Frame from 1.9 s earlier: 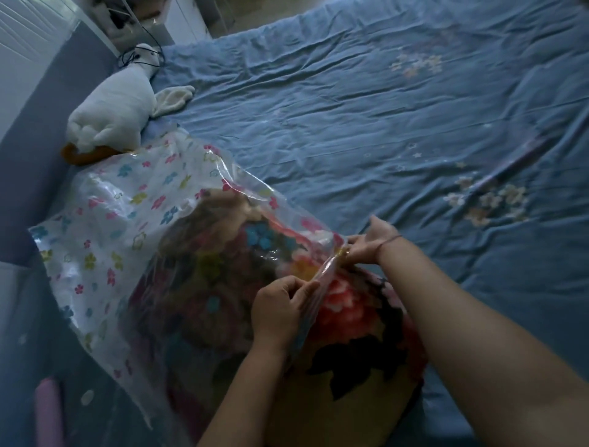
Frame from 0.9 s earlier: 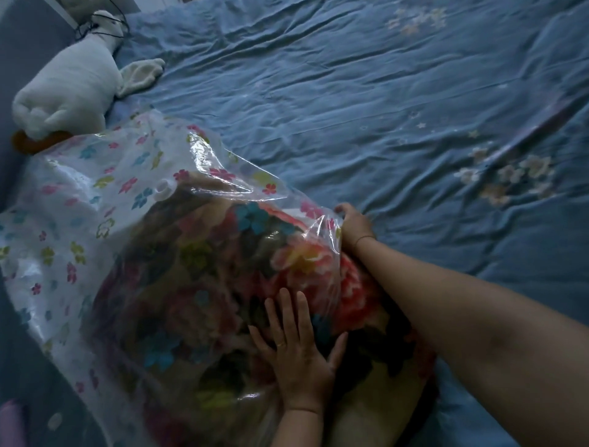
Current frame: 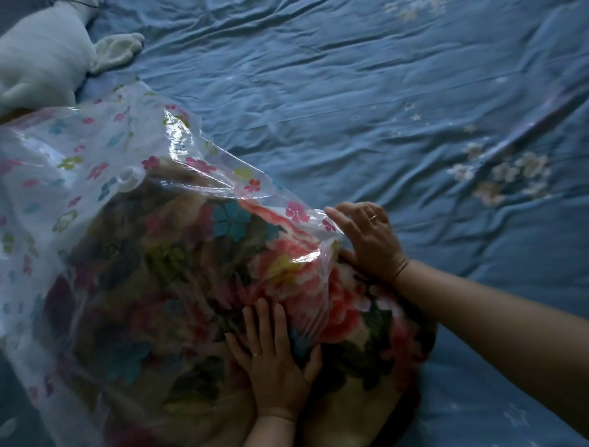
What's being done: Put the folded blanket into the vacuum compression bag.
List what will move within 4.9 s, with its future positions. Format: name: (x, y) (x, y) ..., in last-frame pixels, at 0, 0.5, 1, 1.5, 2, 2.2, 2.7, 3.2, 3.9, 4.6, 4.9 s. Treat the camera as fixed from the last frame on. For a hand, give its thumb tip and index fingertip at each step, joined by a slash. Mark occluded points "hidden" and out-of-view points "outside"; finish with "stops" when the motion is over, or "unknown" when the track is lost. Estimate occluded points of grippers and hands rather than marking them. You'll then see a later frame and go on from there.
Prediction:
flower-print vacuum bag: (147, 263) (107, 307) (161, 299) (175, 284) (196, 272) (164, 306) (155, 330) (106, 349) hidden outside (529, 94)
folded floral blanket: (235, 318) (212, 393) (229, 364) (202, 425) (215, 407) outside (194, 442) outside hidden outside outside
left hand: (314, 335)/(274, 295) (288, 367)/(278, 324) (318, 416)/(317, 360) outside outside outside outside outside unknown
right hand: (328, 238)/(328, 203) (306, 277)/(291, 254) (407, 286)/(401, 279) (370, 395)/(352, 343) outside outside outside outside/(202, 444) unknown

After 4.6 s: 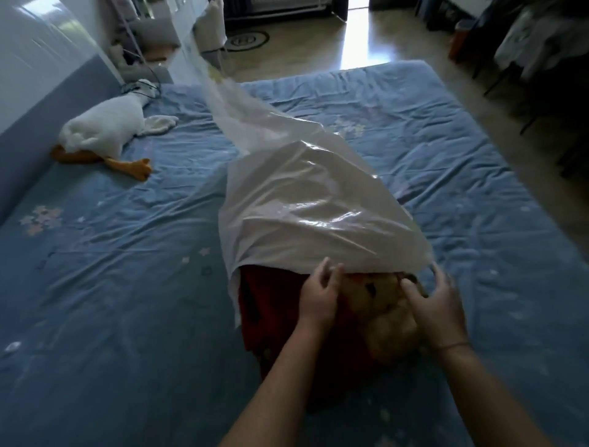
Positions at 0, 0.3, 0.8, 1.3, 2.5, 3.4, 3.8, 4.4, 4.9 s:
flower-print vacuum bag: (304, 189) (309, 180) (297, 182) (293, 180) (302, 216) (303, 220) (268, 221) (102, 322) (88, 342)
folded floral blanket: (331, 272) (335, 269) (326, 262) (326, 262) (328, 269) (334, 265) (304, 281) (126, 347) (115, 370)
left hand: (350, 265)/(329, 264) (258, 289)/(242, 283) (261, 259)/(253, 255) (272, 255)/(259, 275) (255, 355)/(257, 343) (348, 336)/(328, 304) (260, 320)/(278, 321) outside/(11, 416) outside
right hand: (401, 281)/(430, 265) (296, 292)/(310, 252) (294, 257)/(303, 250) (294, 276)/(312, 265) (334, 359)/(331, 322) (390, 274)/(377, 284) (292, 294)/(305, 277) outside outside/(118, 420)

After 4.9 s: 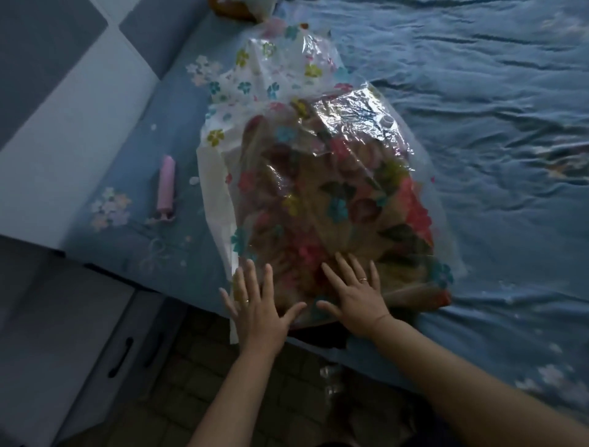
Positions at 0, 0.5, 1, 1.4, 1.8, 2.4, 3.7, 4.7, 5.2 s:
flower-print vacuum bag: (318, 184) (312, 186) (350, 168) (437, 146) (414, 161) (437, 174) (412, 167) (498, 150) outside
folded floral blanket: (336, 217) (328, 216) (370, 200) (455, 184) (425, 189) (454, 197) (451, 178) (540, 161) outside
left hand: (302, 296)/(264, 265) (280, 278)/(255, 272) (317, 256)/(309, 249) (382, 226)/(366, 224) (309, 238)/(272, 226) (493, 284)/(503, 278) (447, 281)/(430, 246) outside outside
right hand: (316, 298)/(324, 259) (394, 266)/(427, 249) (449, 249)/(459, 238) (541, 221)/(548, 219) (482, 267)/(514, 272) outside/(536, 260) (488, 282)/(460, 282) (553, 205)/(556, 206) outside

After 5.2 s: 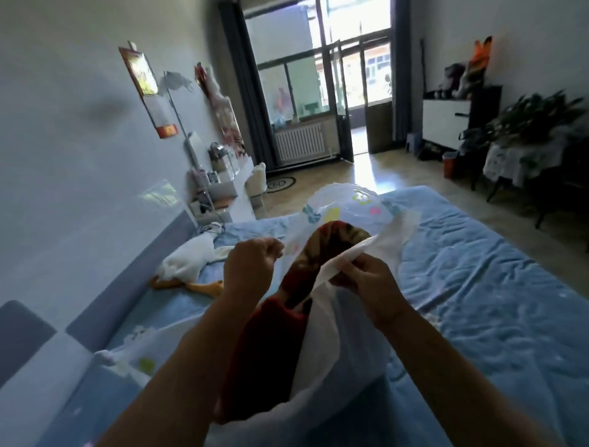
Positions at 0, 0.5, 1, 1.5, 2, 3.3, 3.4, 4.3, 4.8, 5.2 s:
flower-print vacuum bag: (313, 336) (312, 317) (327, 343) (324, 366) (277, 289) (374, 413) (370, 410) (279, 346) (293, 363) (299, 374)
folded floral blanket: (285, 336) (272, 336) (292, 378) (293, 376) (272, 329) outside outside (287, 348) stops
left hand: (279, 244)/(282, 248) (280, 226)/(287, 234) (323, 271)/(325, 266) (291, 260)/(290, 274) (248, 217)/(252, 237) (370, 417)/(334, 389) (361, 412)/(326, 386) (259, 423)/(221, 421) outside outside
right hand: (338, 259)/(333, 264) (312, 213)/(305, 217) (323, 245)/(320, 260) (332, 258)/(331, 263) (262, 153)/(265, 163) (424, 437)/(462, 427) (412, 426)/(438, 417) (318, 416)/(325, 394) (435, 417)/(406, 433) (450, 444)/(450, 441)

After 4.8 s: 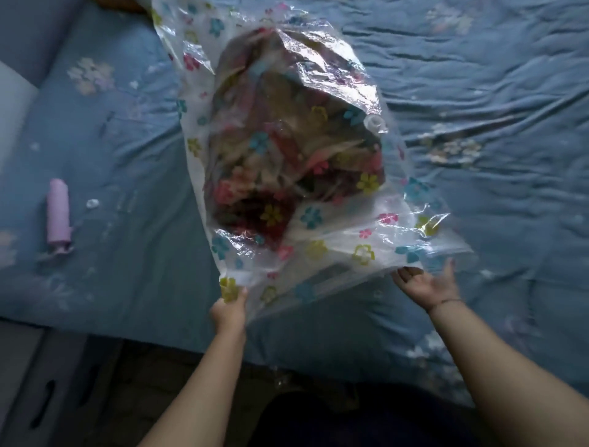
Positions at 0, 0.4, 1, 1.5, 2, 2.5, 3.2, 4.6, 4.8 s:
flower-print vacuum bag: (299, 157) (304, 170) (295, 179) (300, 181) (285, 189) (278, 189) (277, 192) (284, 186) (286, 186)
folded floral blanket: (290, 134) (290, 131) (294, 138) (301, 138) stops
left hand: (247, 287)/(245, 300) (216, 320)/(213, 331) (191, 340)/(193, 349) (195, 359)/(201, 361) (200, 364)/(203, 365) (194, 364)/(200, 367) (177, 355)/(182, 358) (216, 337)/(212, 347) (221, 336)/(219, 349)
right hand: (445, 246)/(405, 250) (440, 265)/(444, 264) (454, 269)/(450, 270) (445, 291)/(430, 301) (197, 358)/(192, 380) (190, 356)/(192, 369) (225, 335)/(230, 343) (264, 324)/(268, 331) (275, 322)/(280, 330)

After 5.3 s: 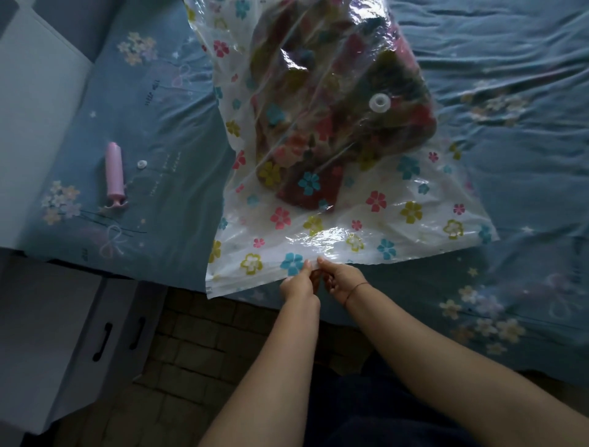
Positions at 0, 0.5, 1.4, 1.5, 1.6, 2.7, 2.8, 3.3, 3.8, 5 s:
flower-print vacuum bag: (331, 129) (334, 122) (341, 120) (338, 119) (336, 120) (338, 119) (339, 121) (348, 120) (347, 117) (353, 119)
left hand: (314, 260)/(311, 268) (297, 262)/(299, 269) (362, 239)/(359, 250) (359, 239)/(357, 250) (356, 242)/(355, 254) (389, 236)/(385, 246) (394, 234)/(387, 247) (446, 219)/(439, 225) (433, 223)/(428, 233) (480, 210)/(475, 221)
right hand: (316, 259)/(321, 265) (357, 245)/(361, 251) (361, 238)/(364, 243) (371, 236)/(376, 242) (386, 234)/(389, 239) (437, 227)/(445, 229) (441, 226)/(449, 229) (450, 220)/(461, 223) (486, 223)/(493, 223) (500, 214)/(505, 219)

